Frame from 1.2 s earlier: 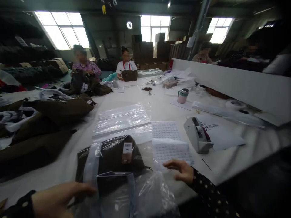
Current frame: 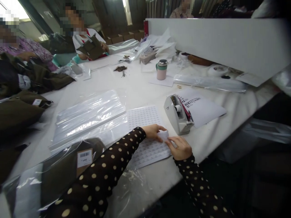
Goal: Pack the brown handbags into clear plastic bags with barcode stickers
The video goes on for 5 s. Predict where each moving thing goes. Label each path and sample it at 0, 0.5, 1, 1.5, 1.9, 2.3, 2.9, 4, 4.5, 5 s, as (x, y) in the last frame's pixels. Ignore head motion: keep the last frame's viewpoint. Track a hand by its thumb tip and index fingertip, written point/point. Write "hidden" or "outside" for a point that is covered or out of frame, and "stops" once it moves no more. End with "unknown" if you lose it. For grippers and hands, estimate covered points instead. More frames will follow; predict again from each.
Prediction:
brown handbag in clear plastic bag: (61, 177) (61, 177) (61, 177) (61, 177) (61, 177) (61, 177) (61, 177) (61, 177) (61, 177) (37, 216)
small barcode sticker: hidden (167, 139) (165, 141) (166, 141) (173, 134) (160, 142) outside outside outside hidden
left hand: (162, 142)/(166, 131) (166, 144)/(170, 129) (164, 144)/(167, 128) (161, 146)/(168, 130) (162, 142)/(165, 127) (160, 142)/(166, 145) outside outside/(3, 204) outside unknown
right hand: (168, 139)/(168, 139) (168, 140)/(166, 140) (166, 141)/(167, 141) (167, 142)/(165, 143) (174, 135)/(172, 136) (163, 146)/(162, 141) outside outside/(22, 196) outside outside

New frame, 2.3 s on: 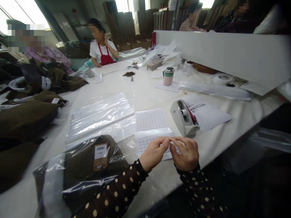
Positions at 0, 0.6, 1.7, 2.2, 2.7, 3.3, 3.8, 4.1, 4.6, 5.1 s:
brown handbag in clear plastic bag: (82, 173) (82, 173) (82, 173) (82, 173) (70, 190) (84, 176) (44, 216) outside outside (63, 200)
small barcode sticker: (170, 139) outside (21, 193) (4, 201) hidden hidden hidden hidden hidden hidden
left hand: (170, 140)/(175, 143) outside/(84, 195) (38, 199)/(34, 185) outside unknown
right hand: (172, 145)/(171, 139) (80, 201)/(81, 204) (30, 187)/(47, 181) outside outside (91, 129)/(105, 127) unknown

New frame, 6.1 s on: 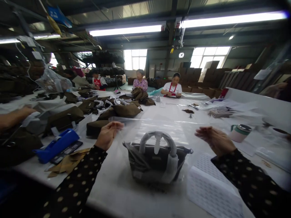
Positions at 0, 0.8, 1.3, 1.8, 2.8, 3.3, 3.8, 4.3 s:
brown handbag in clear plastic bag: (157, 162) (157, 158) (158, 159) (160, 162) (165, 156) (163, 158) (162, 158) (157, 162)
strip of clear tape: hidden hidden hidden hidden outside outside (254, 199) (148, 160)
left hand: (118, 119)/(120, 122) (123, 184)/(125, 187) (135, 165)/(137, 167) (154, 169)/(153, 163) (159, 169)/(157, 158) (156, 169)/(156, 158) (155, 168)/(151, 157) (152, 171)/(147, 159)
right hand: (204, 124)/(199, 127) (204, 215)/(194, 198) outside outside outside (288, 207)/outside (254, 201)/(253, 190) (151, 168)/(150, 158)

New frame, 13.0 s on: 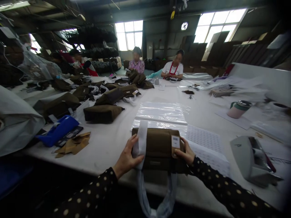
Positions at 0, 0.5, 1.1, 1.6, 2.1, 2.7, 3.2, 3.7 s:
brown handbag with tag: (158, 150) (156, 156) (156, 159) (156, 155) stops
left hand: (142, 158)/(139, 138) (151, 151)/(157, 139) (158, 154)/(158, 140) (133, 117)/(135, 117) (150, 127)/(148, 127) (149, 128)/(148, 128) (149, 122)/(148, 123) (152, 120)/(148, 118)
right hand: (178, 151)/(181, 138) (173, 152)/(171, 140) (161, 153)/(160, 142) (178, 131)/(177, 124) (166, 134)/(166, 131) (167, 130)/(166, 133) (169, 123)/(170, 122) (172, 127)/(172, 125)

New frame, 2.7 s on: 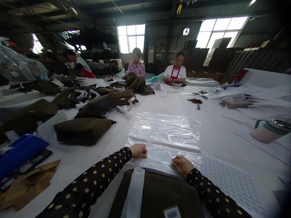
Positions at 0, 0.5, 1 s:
left hand: (145, 157)/(145, 156) (146, 151)/(145, 152) (150, 148)/(144, 144)
right hand: (172, 163)/(171, 166) (176, 153)/(177, 150) (180, 159)/(180, 155)

